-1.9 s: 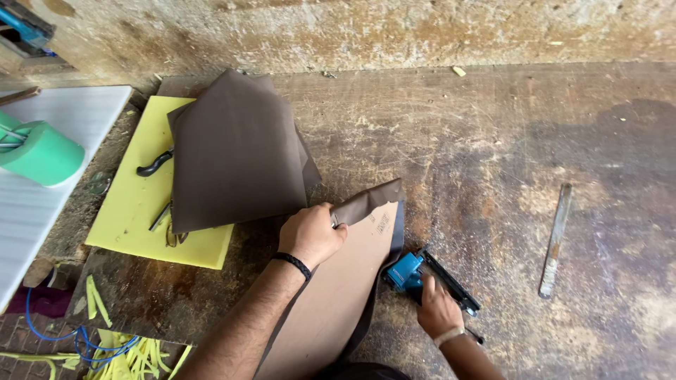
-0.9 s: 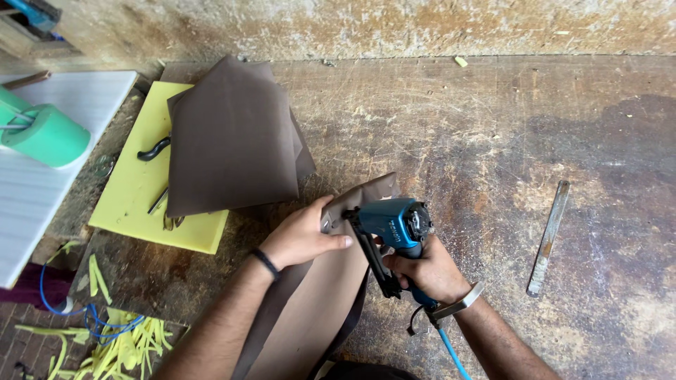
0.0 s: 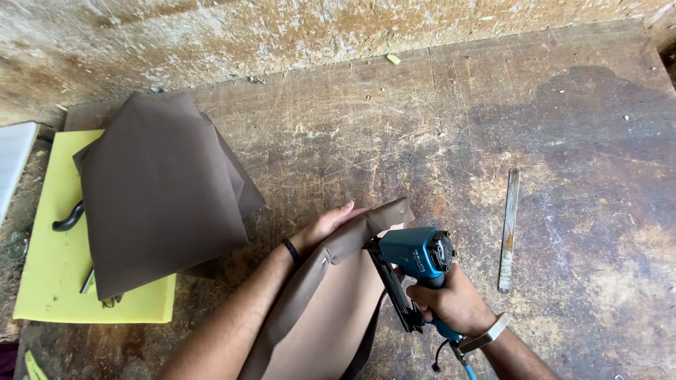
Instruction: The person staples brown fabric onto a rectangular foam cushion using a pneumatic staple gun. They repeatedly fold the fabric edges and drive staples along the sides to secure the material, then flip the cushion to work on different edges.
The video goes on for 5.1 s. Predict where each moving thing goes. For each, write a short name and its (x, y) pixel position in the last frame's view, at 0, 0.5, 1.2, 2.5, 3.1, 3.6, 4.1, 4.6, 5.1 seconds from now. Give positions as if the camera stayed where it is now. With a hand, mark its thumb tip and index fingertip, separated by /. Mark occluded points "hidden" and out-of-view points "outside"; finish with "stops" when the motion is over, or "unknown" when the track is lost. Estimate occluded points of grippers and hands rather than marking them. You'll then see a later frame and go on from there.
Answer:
brown fabric-covered cushion panel: (327, 304) (343, 296) (339, 299) (331, 320) (301, 322) (267, 284) (252, 330) (240, 355) (246, 362)
blue pneumatic staple gun: (412, 269) (429, 269) (454, 233) (423, 260) (445, 262) (395, 363) stops
left hand: (349, 204)/(371, 214) (360, 190)/(385, 195) (361, 234)/(367, 208) (346, 258)/(351, 233) (293, 259)/(294, 220) (186, 365)/(174, 317) (169, 317)/(191, 286) (203, 280)/(199, 252) (213, 284)/(213, 248)
right hand: (411, 294)/(401, 279) (423, 295)/(413, 274) (443, 252)/(433, 242) (410, 279)/(412, 281) (432, 275)/(443, 265) (364, 259)/(386, 213) (307, 242)/(308, 205) (217, 262)/(214, 249) (217, 291)/(199, 292)

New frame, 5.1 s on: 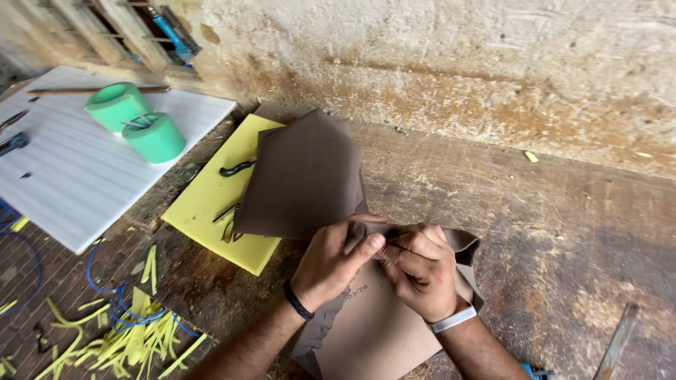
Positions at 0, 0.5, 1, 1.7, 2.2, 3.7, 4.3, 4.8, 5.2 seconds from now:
brown fabric-covered cushion panel: (380, 311) (379, 318) (371, 325) (355, 322) (379, 312) (364, 305) (378, 305) (366, 295) (384, 270)
blue pneumatic staple gun: (533, 373) outside (491, 373) (429, 324) (509, 360) outside outside outside (484, 375)
left hand: (385, 244)/(386, 221) (381, 263)/(383, 229) (376, 265)/(383, 226) (375, 261)/(383, 222) (364, 242)/(374, 207) (357, 254)/(397, 230) (391, 273)/(398, 230) (398, 246)/(409, 204) (418, 232)/(429, 194)
right hand: (381, 251)/(376, 243) outside outside/(478, 379) (394, 349)/(401, 323) (488, 379)/(513, 366) (370, 306)/(406, 261) (387, 280)/(408, 267) (410, 247)/(405, 241) (458, 369)/(497, 367)

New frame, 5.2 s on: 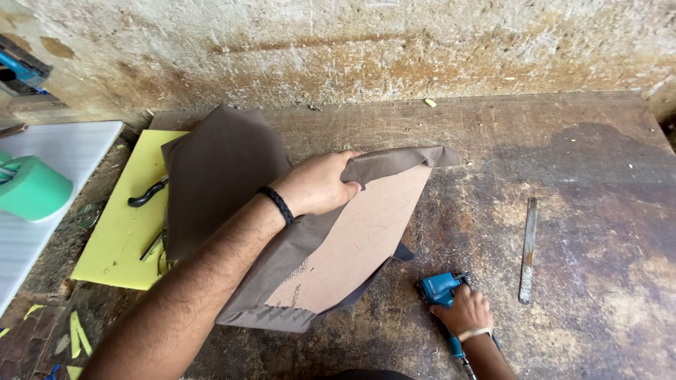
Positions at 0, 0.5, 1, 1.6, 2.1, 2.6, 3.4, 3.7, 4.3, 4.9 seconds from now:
brown fabric-covered cushion panel: (338, 237) (345, 235) (341, 238) (366, 213) (362, 212) (365, 213) (369, 204) (362, 215) (325, 234) (320, 249)
blue pneumatic staple gun: (447, 299) (445, 279) (452, 217) (425, 235) (458, 214) (455, 194) (412, 214) (474, 199) (462, 258) (462, 287)
left hand: (357, 192)/(355, 157) (379, 183)/(377, 154) (376, 187)/(376, 171) (357, 143)/(381, 133) (364, 178)/(381, 126) (362, 180)/(385, 122) (382, 136)/(392, 117) (371, 160)/(383, 135) (316, 208)/(307, 170) (278, 293)/(264, 271)
right hand: (426, 303)/(454, 287) (434, 281)/(445, 272) (433, 227)/(439, 208) (408, 250)/(414, 223) (442, 225)/(446, 199) (436, 205)/(440, 192) (408, 237)/(407, 212) (447, 204)/(452, 188) (453, 277)/(466, 265) (406, 267)/(410, 260)

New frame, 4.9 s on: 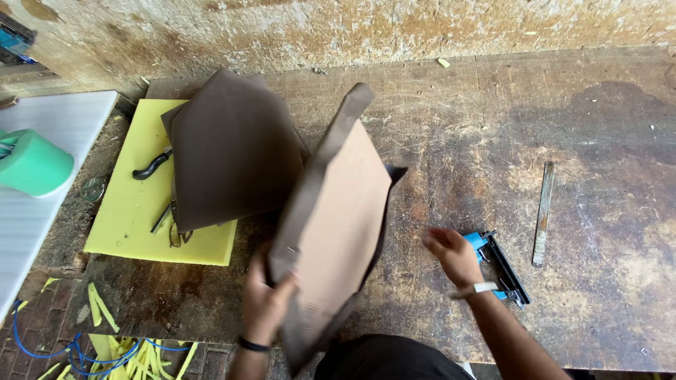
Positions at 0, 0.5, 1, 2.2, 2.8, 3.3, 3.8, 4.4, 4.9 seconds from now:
brown fabric-covered cushion panel: (336, 222) (367, 226) (366, 231) (358, 233) (354, 224) (351, 231) (352, 216) stops
blue pneumatic staple gun: (494, 264) (494, 264) (494, 264) (438, 156) (395, 216) (396, 201) (382, 252) (397, 256) (445, 255)
left hand: (296, 268)/(279, 245) (368, 159)/(373, 134) (389, 172)/(375, 126) (374, 182)/(369, 122) (346, 204)/(332, 162) (347, 225)/(333, 165) (319, 208)/(326, 178) (348, 216)/(333, 176) (338, 213)/(325, 173)
right hand: (425, 239)/(428, 230) (405, 145)/(390, 157) (403, 155)/(388, 163) (428, 181)/(429, 176) (397, 239)/(405, 231) (398, 220)/(403, 212) (383, 273)/(387, 255) (389, 267)/(385, 260) (437, 264)/(442, 262)

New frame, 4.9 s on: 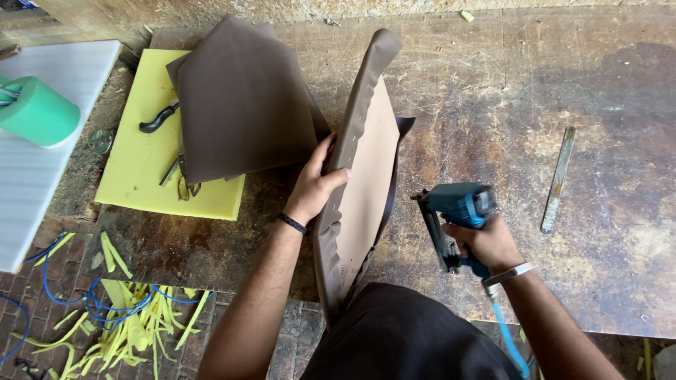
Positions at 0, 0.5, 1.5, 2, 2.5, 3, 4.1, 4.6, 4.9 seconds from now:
brown fabric-covered cushion panel: (359, 179) (323, 187) (323, 187) (323, 187) (335, 184) (335, 190) (342, 194) (337, 183) (328, 202)
blue pneumatic staple gun: (456, 220) (513, 209) (547, 230) (420, 192) (313, 209) (301, 215) (325, 222) (448, 223) (512, 238)
left hand: (350, 172)/(338, 131) (456, 236)/(451, 190) (484, 234)/(490, 229) (382, 202)/(402, 224) (293, 220)/(280, 197) (301, 217)/(279, 180) (310, 223)/(290, 184) (288, 203)/(276, 180) (275, 220)/(277, 214)
right hand: (446, 229)/(451, 228) (493, 206)/(486, 202) (527, 240)/(511, 227) (418, 214)/(404, 195) (336, 231)/(349, 234) (335, 234)/(342, 233) (357, 236)/(368, 236) (448, 245)/(463, 232) (497, 258)/(524, 230)

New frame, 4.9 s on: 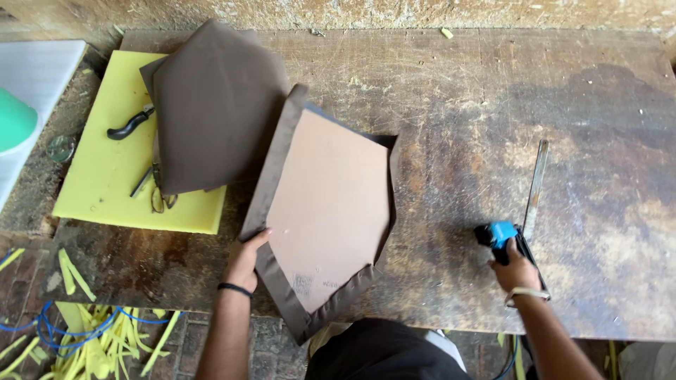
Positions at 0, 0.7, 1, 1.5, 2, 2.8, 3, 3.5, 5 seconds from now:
brown fabric-covered cushion panel: (325, 211) (367, 177) (401, 227) (398, 216) (383, 206) (400, 212) (396, 217) (395, 217) (441, 217)
blue pneumatic staple gun: (505, 243) (518, 266) (518, 266) (518, 266) (518, 266) (507, 218) (502, 162) (480, 155) (494, 224)
left hand: (271, 231)/(271, 224) (311, 265)/(329, 245) (365, 244)/(376, 224) (404, 155)/(407, 123) (405, 159)/(395, 118) (419, 171)/(413, 117) (421, 168)/(420, 112) (421, 174)/(417, 113) (439, 251)/(425, 187)
right hand: (489, 262)/(513, 234) (466, 165)/(460, 132) (423, 165)/(404, 169) (444, 144)/(417, 160) (416, 154)/(403, 158) (497, 224)/(501, 211) (490, 187)/(491, 172) (472, 183)/(475, 180) (488, 247)/(489, 239)

